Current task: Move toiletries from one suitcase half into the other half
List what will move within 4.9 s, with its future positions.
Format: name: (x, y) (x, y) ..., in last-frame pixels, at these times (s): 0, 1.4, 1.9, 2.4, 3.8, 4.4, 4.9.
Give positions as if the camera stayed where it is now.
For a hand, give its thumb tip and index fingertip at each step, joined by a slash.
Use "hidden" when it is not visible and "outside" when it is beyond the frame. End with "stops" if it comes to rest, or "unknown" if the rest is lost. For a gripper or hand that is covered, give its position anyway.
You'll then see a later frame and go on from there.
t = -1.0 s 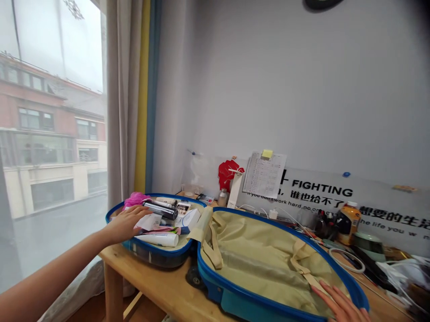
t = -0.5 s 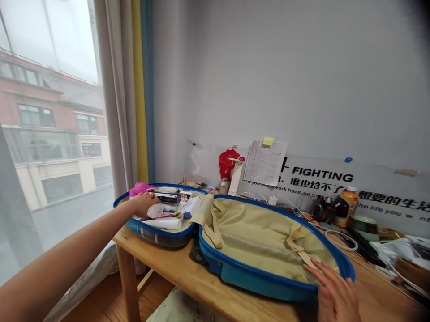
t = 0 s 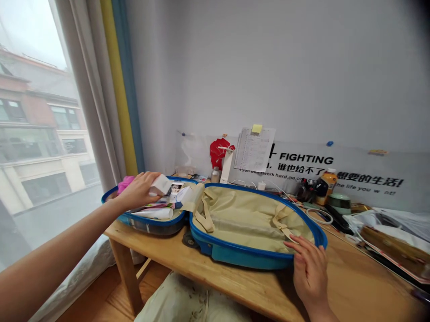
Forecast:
white rectangular box: (161, 185) (236, 231) (236, 231) (241, 235) (244, 239) stops
dark glossy cylindrical bottle: (153, 190) (153, 190) (153, 190) (153, 190) (153, 190) (163, 188) (252, 225)
left hand: (161, 195)/(164, 177) (221, 241)/(231, 225) (218, 241)/(230, 225) (229, 246)/(237, 225) (194, 190)/(201, 181) (161, 192)/(164, 183) (249, 238)/(251, 216)

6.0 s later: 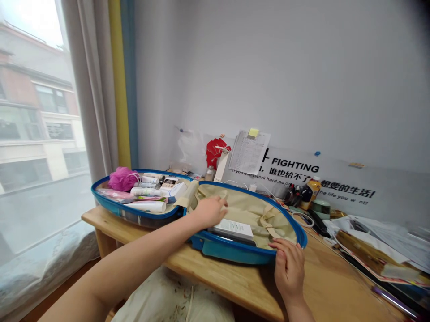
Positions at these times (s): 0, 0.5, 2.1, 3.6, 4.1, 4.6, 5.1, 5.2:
white packet with blue circle: (177, 189) (177, 189) (274, 237) (264, 238) stops
slim white bottle with greenish print: (145, 191) (145, 191) (145, 191) hidden hidden hidden (188, 172) (219, 187)
left hand: (224, 209)/(223, 204) (177, 185)/(174, 183) (270, 253)/(270, 231) unknown

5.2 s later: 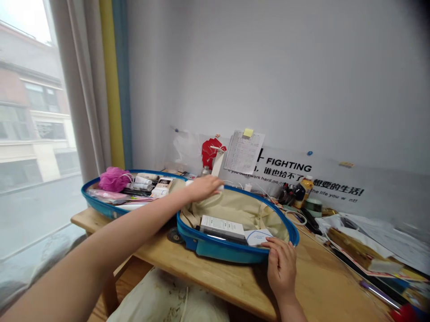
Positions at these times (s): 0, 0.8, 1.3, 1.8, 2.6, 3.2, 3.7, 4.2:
slim white bottle with greenish print: (212, 186) (218, 215) (223, 215) (222, 214) (218, 213) stops
small white bottle: (141, 186) (141, 186) (141, 186) (141, 186) hidden hidden hidden (164, 181)
left hand: (220, 192)/(222, 185) (222, 219)/(218, 209) (218, 218)/(219, 209) (211, 220)/(219, 214) (174, 188)/(173, 181) (161, 195)/(164, 190) (158, 202)/(165, 193) (162, 184)/(163, 180)

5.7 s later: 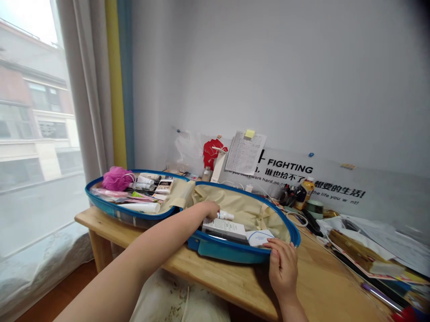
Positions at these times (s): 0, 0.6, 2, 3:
small tube with green label: hidden hidden (151, 179) (227, 215)
left hand: (218, 217)/(220, 212) (169, 202)/(168, 197) (155, 182)/(154, 184) (221, 214)/(224, 212)

